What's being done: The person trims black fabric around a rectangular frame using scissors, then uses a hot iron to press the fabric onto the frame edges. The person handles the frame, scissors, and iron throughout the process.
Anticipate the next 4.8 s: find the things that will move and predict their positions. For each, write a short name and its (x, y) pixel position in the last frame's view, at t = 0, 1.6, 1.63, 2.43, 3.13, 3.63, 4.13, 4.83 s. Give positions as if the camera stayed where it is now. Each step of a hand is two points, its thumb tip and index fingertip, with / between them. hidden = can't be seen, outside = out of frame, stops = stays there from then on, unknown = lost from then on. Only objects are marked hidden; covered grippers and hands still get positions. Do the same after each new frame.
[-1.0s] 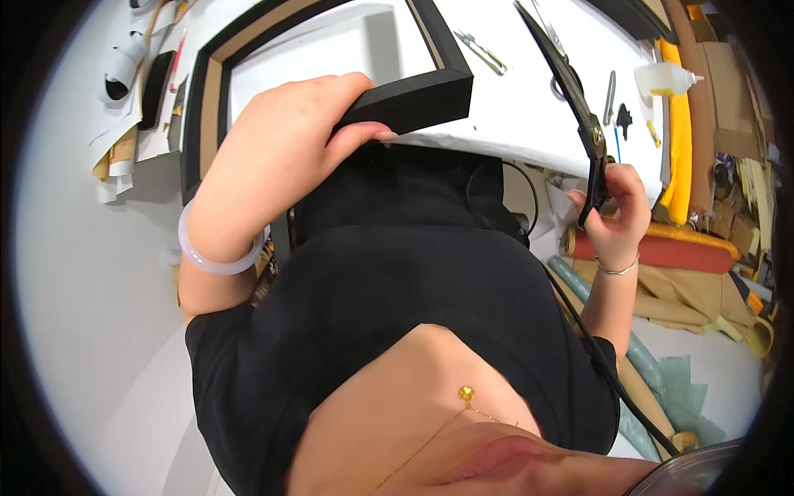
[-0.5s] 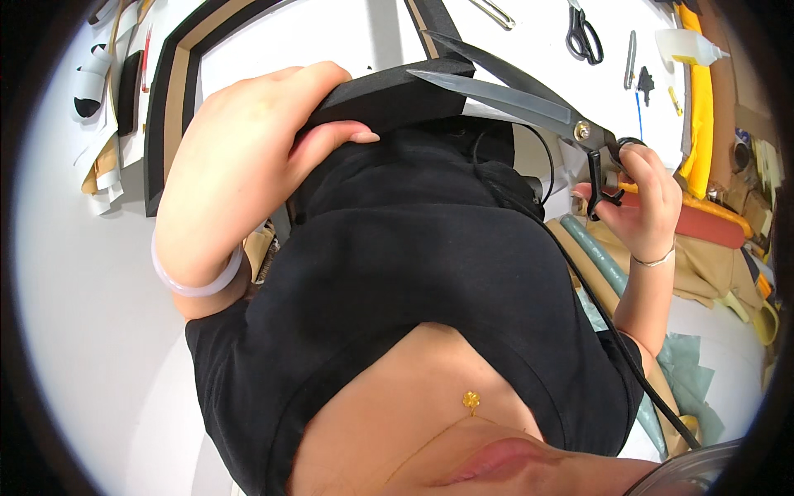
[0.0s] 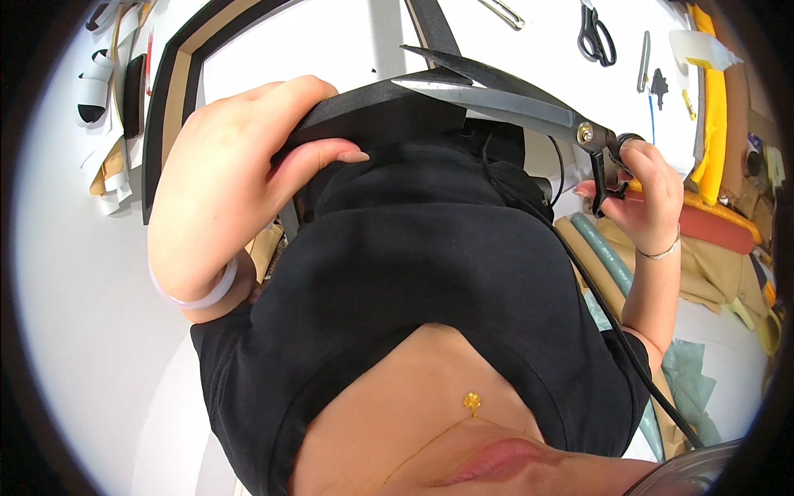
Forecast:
black fabric-covered rectangular frame: (298, 68) hidden hidden hidden hidden (774, 239) (770, 233) hidden
large black tailor's scissors: (558, 124) (626, 69) (625, 70) (620, 64) stops
left hand: (338, 148)/(326, 109) (61, 214)/(73, 113) (44, 237)/(62, 125) unknown
right hand: (584, 185)/(622, 148) (608, 103)/(633, 113) (608, 103)/(632, 112) (620, 101)/(542, 65) (756, 198)/(744, 143) (718, 283)/(721, 252) (710, 285)/(714, 257) (743, 274)/(742, 231)

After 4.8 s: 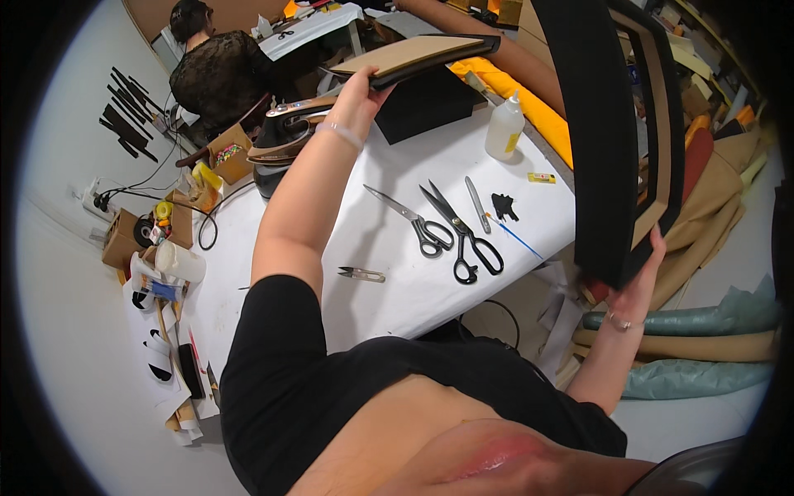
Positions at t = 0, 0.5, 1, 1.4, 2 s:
black fabric-covered rectangular frame: (617, 136) (476, 23) (396, 54) (409, 71) (422, 88)
stack of tan boards with black fabric: (413, 56) (210, 189) (182, 290) (214, 261) (335, 77)
left hand: (374, 66)/(378, 66) (177, 267)/(184, 252) (188, 390)/(183, 371) (194, 359)/(199, 339) (261, 134)/(274, 124)
right hand: (661, 229)/(633, 205) (493, 0)/(469, 16) (421, 55)/(428, 72) (432, 66)/(442, 84) (469, 164)/(458, 164)

